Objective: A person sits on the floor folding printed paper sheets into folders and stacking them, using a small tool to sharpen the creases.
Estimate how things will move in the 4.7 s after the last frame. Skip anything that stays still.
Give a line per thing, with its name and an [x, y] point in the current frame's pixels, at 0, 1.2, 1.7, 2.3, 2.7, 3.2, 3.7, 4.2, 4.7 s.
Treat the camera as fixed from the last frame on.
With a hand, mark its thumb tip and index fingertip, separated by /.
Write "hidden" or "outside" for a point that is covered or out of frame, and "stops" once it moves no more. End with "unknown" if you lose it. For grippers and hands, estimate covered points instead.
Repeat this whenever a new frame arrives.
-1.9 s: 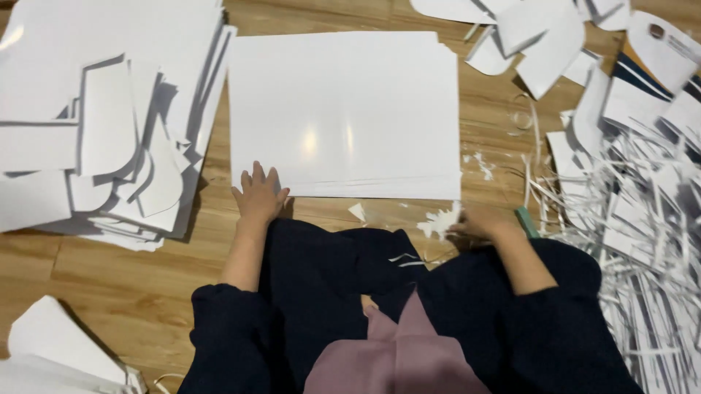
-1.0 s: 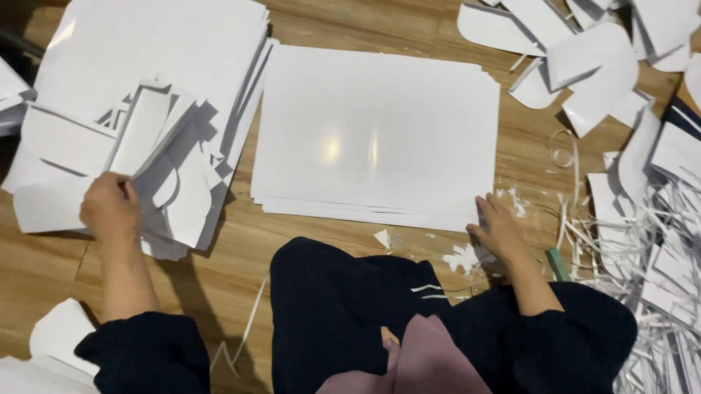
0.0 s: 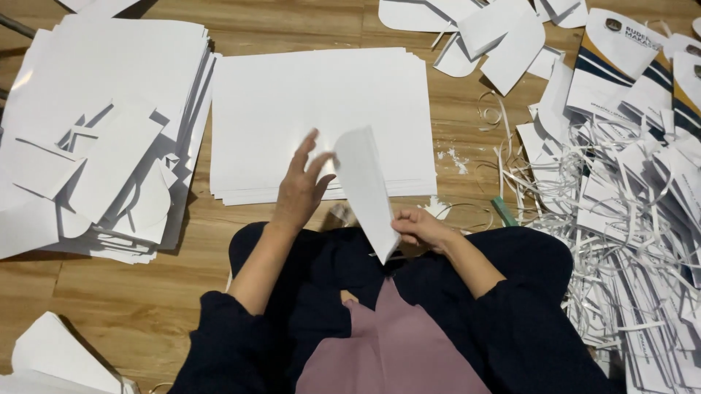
white paper pocket flap: [366, 192] [362, 179] [362, 176] [364, 178] [370, 158] [360, 172] [364, 178] stops
left hand: [333, 171]/[325, 152] [359, 224]/[361, 226] [355, 222]/[357, 225] [353, 218]/[357, 213] [322, 188]/[302, 178] [314, 197]/[309, 194] [317, 202]/[313, 197] stops
right hand: [394, 221]/[393, 225] [366, 225]/[369, 226] [377, 214]/[378, 213] [576, 205]/[586, 187] [422, 175]/[425, 175] [413, 185]/[414, 187] [414, 194]/[418, 196] [415, 199]/[418, 198] [416, 200]/[421, 199]

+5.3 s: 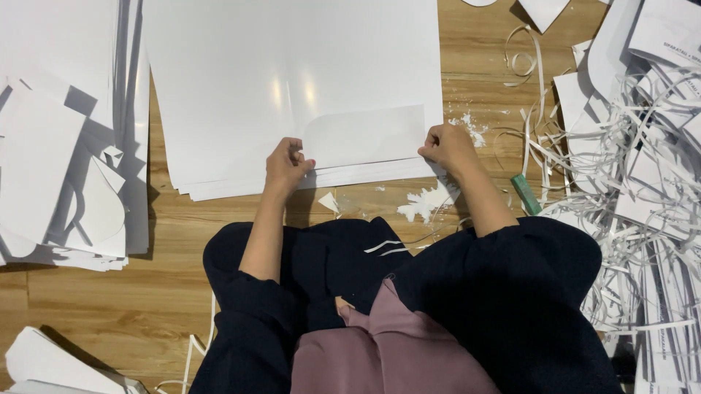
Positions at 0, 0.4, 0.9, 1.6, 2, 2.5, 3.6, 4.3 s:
white paper pocket flap: [365, 135] [361, 139] [359, 141] [363, 140] [363, 140] [363, 140] [368, 141] [440, 145]
large white folder sheet: [294, 74] [294, 74] [294, 74] [294, 74] [294, 74] [294, 74] [280, 100] [337, 115]
small green creasing tool: [526, 195] [526, 195] [526, 195] [480, 167] [465, 157] [396, 148] [494, 207] [494, 207]
left hand: [311, 164]/[302, 149] [302, 170]/[291, 124] [376, 157]/[369, 129] [334, 177]/[312, 143] [390, 182]/[391, 153] [381, 143]/[369, 132] [202, 178]/[191, 178] [260, 167]/[234, 159]
right hand: [423, 152]/[430, 152] [418, 155]/[431, 148] [363, 162]/[374, 127] [500, 160]/[513, 146] [470, 162]/[476, 153] [408, 156]/[413, 150] [413, 161]/[434, 154] [528, 136]/[530, 140]

